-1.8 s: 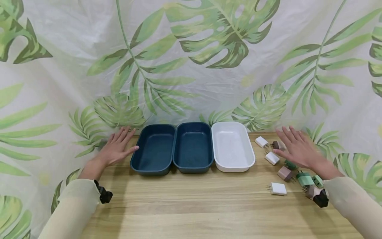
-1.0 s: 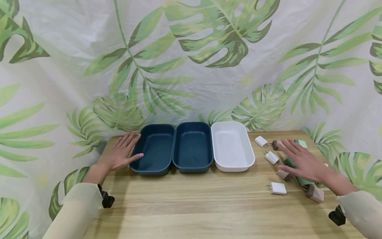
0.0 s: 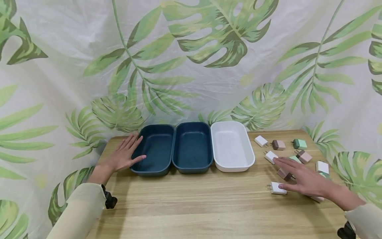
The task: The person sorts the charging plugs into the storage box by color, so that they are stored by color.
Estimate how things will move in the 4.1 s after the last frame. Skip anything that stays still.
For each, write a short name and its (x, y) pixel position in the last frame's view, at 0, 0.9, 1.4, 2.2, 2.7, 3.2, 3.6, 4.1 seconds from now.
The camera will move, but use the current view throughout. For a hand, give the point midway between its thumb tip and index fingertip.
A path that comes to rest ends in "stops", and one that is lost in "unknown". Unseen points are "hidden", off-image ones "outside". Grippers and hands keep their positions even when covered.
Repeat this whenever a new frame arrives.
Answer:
white charging plug: (278, 189) (278, 189) (278, 189) (278, 188) (278, 186) (277, 184) (274, 181) (263, 172)
right hand: (267, 172) (264, 181) (262, 187) (262, 187) (262, 185) (262, 182) (259, 179) (248, 172)

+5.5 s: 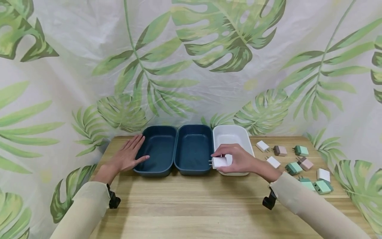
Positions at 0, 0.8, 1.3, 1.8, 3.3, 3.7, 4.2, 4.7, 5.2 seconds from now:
white charging plug: (219, 163) (197, 154) (185, 153) (176, 151) (161, 162) stops
right hand: (207, 163) (185, 155) (173, 153) (165, 150) (157, 149) (159, 150) (163, 153) (172, 154) (184, 158)

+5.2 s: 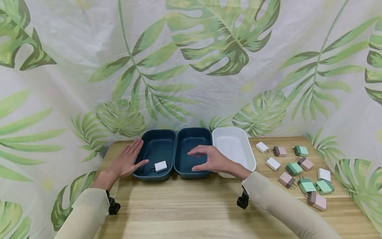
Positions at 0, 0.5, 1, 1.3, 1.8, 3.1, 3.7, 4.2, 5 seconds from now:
right hand: (183, 162) (195, 163) (204, 162) (209, 162) (219, 160) (249, 156) (256, 157) (259, 160) (261, 164)

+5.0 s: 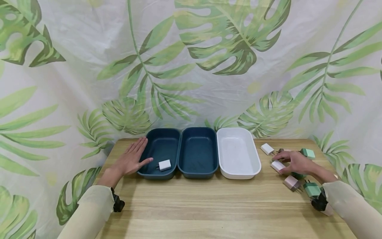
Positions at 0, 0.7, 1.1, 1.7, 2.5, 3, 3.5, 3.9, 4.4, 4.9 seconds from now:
white charging plug: (278, 167) (279, 167) (278, 167) (276, 163) (271, 155) (264, 151) (257, 151) (248, 149) (239, 149) (229, 150)
right hand: (266, 165) (267, 167) (266, 167) (265, 162) (260, 154) (254, 151) (246, 150) (238, 149) (229, 150) (220, 150)

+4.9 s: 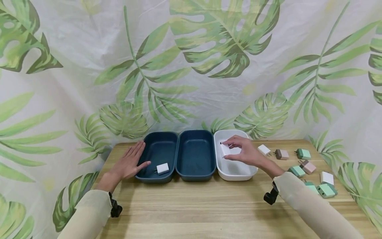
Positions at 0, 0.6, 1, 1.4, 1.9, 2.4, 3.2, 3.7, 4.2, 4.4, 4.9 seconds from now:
white charging plug: (225, 150) (213, 152) (204, 152) (198, 152) (190, 153) (181, 153) (171, 151) (170, 151) (169, 156) stops
right hand: (216, 151) (205, 152) (196, 152) (190, 152) (182, 152) (173, 153) (164, 151) (162, 151) (163, 150) stops

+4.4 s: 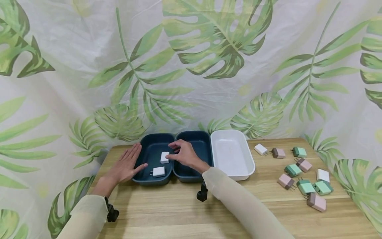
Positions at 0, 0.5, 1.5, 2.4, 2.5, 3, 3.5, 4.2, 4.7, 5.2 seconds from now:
right hand: (161, 151) (163, 152) (176, 153) (193, 152) (195, 152) (204, 151) (216, 149) (231, 143) (242, 142) (248, 144)

